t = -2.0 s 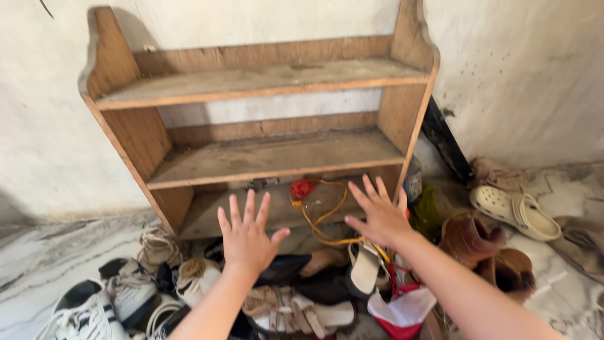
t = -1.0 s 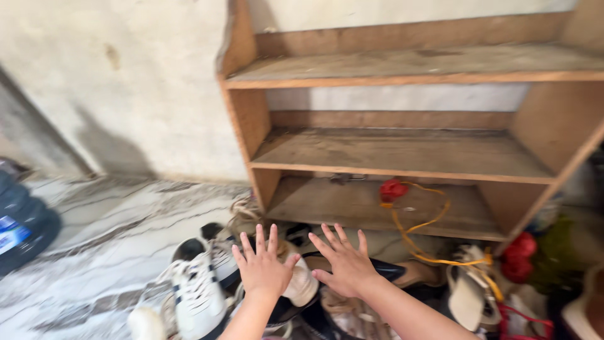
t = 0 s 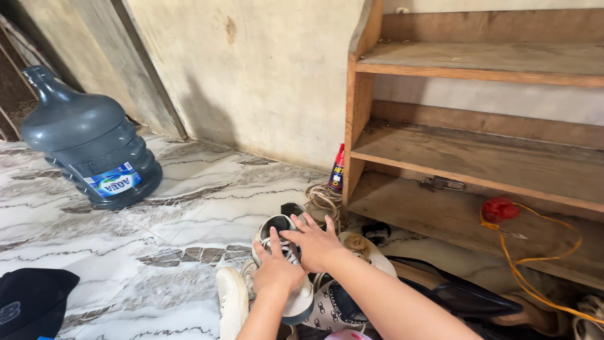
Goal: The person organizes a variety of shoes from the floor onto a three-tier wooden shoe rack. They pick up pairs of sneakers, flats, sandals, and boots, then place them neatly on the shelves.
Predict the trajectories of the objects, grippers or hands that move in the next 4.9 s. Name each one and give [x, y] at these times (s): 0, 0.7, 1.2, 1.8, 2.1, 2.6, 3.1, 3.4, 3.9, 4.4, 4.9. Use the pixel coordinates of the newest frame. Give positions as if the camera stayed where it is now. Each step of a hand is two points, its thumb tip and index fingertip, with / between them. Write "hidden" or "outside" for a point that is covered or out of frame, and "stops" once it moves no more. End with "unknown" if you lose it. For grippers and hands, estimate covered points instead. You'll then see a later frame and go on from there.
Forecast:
white sneaker with navy stripes: [285, 263] [313, 243] [409, 257] [439, 255] [481, 212] outside outside outside outside outside outside
left hand: [319, 265]/[270, 224] [320, 275]/[307, 225] [389, 290]/[404, 236] [412, 279]/[425, 215] [499, 262]/[458, 177] outside outside outside outside outside outside
right hand: [305, 266]/[281, 233] [336, 259]/[323, 232] [443, 270]/[442, 249] [472, 286]/[479, 265] [526, 252]/[546, 228] outside outside outside outside outside outside

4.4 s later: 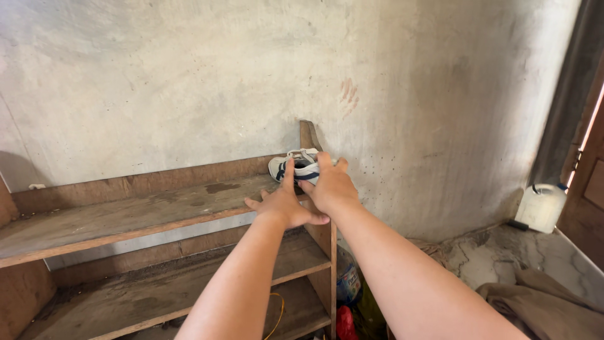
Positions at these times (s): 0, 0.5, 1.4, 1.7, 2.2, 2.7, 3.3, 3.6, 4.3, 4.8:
white sneaker with navy stripes: outside outside outside outside outside outside outside outside [292, 196] [283, 180]
left hand: [327, 223]/[291, 159] [325, 233]/[300, 177] [126, 339]/[66, 247] outside outside outside outside outside [255, 241]/[251, 177] [243, 242]/[235, 183]
right hand: [303, 185]/[318, 159] [294, 184]/[314, 160] [152, 267]/[150, 207] outside/[19, 332] outside outside outside outside/[86, 314] [265, 198]/[266, 182] [248, 187]/[248, 181]

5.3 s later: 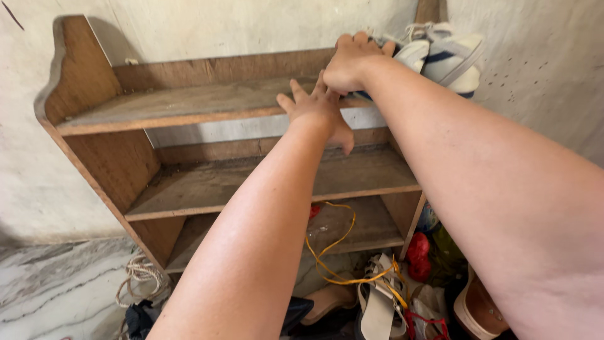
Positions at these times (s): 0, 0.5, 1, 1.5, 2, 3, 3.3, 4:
white sneaker with navy stripes: [396, 59] [384, 68] stops
cream lace-up shoe with tan sock inside: [204, 315] [204, 315] [204, 315] [204, 315] [189, 311] [215, 316] [221, 290] [249, 281]
left hand: [343, 152]/[339, 82] [324, 175]/[306, 104] outside/[168, 308] outside outside outside outside outside
right hand: [329, 83]/[347, 46] [302, 111]/[303, 74] outside/[217, 292] outside/[141, 328] outside outside outside outside

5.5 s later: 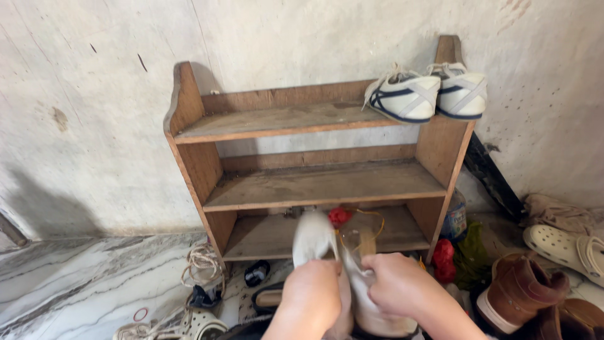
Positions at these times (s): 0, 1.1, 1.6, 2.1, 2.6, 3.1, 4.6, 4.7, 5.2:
cream lace-up shoe: [319, 257] [309, 223] [322, 186] [322, 114] [319, 97] [312, 99] stops
cream lace-up shoe with tan sock inside: [370, 274] [355, 232] [371, 214] [398, 144] [384, 104] [357, 98] [353, 92] stops
left hand: [332, 286]/[336, 281] [337, 279]/[337, 274] [330, 216]/[336, 204] [336, 143]/[337, 106] [335, 115]/[335, 94] [332, 116]/[337, 86] [317, 142]/[302, 104] [314, 152]/[297, 113] [309, 200]/[292, 164]
right hand: [376, 288]/[362, 270] [367, 268]/[364, 257] [385, 218]/[392, 212] [434, 129]/[442, 117] [415, 87]/[416, 75] [350, 106]/[360, 79] [326, 141]/[330, 95] [325, 149]/[329, 104] [323, 193]/[325, 154]

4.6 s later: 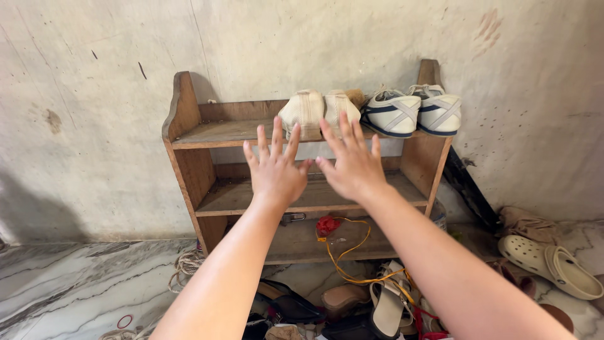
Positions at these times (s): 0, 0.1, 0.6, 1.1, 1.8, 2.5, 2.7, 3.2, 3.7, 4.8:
black pointed shoe: [288, 302] [288, 302] [288, 302] [288, 302] [277, 283] [288, 292] [290, 295] [293, 311] [284, 321] [276, 320]
black pointed shoe: [351, 328] [351, 328] [351, 328] [347, 322] [343, 317] [316, 300] [319, 299] [324, 304] [326, 306] [318, 305]
left hand: [309, 160]/[297, 124] [307, 168]/[292, 132] [300, 213]/[286, 179] [288, 320]/[273, 286] [284, 299]/[275, 289] [308, 336]/[295, 309] outside/[288, 319] outside/[287, 326] outside/[282, 325] outside/[298, 328]
right hand: [318, 159]/[323, 118] [317, 166]/[322, 125] [313, 207]/[317, 170] [315, 313]/[317, 273] [349, 333]/[356, 305] [309, 331]/[330, 293] outside/[322, 323] outside/[324, 324] outside/[330, 322] outside/[312, 325]

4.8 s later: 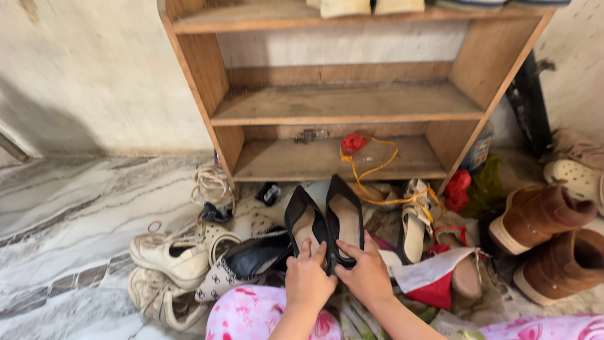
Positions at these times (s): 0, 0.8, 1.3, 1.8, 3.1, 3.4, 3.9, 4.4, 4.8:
black pointed shoe: [306, 227] [288, 103] [287, 37] outside [246, 18] [237, 12] [237, 12] hidden hidden
black pointed shoe: [345, 219] [352, 102] [374, 79] [375, 63] [289, 19] [290, 12] [290, 12] hidden hidden
left hand: [330, 277]/[323, 241] [327, 172]/[317, 118] [330, 103]/[321, 38] [307, 59]/outside [253, 68]/[247, 9] [255, 77]/[243, 2] [256, 196]/[229, 141] [260, 274]/[247, 237] [263, 254]/[263, 240]
right hand: [338, 265]/[338, 237] [348, 157]/[353, 105] [381, 117]/[387, 65] [382, 103]/[387, 42] [264, 67]/[280, 6] [264, 75]/[273, 0] [281, 181]/[283, 124] [284, 266]/[268, 234] [288, 257]/[269, 233]

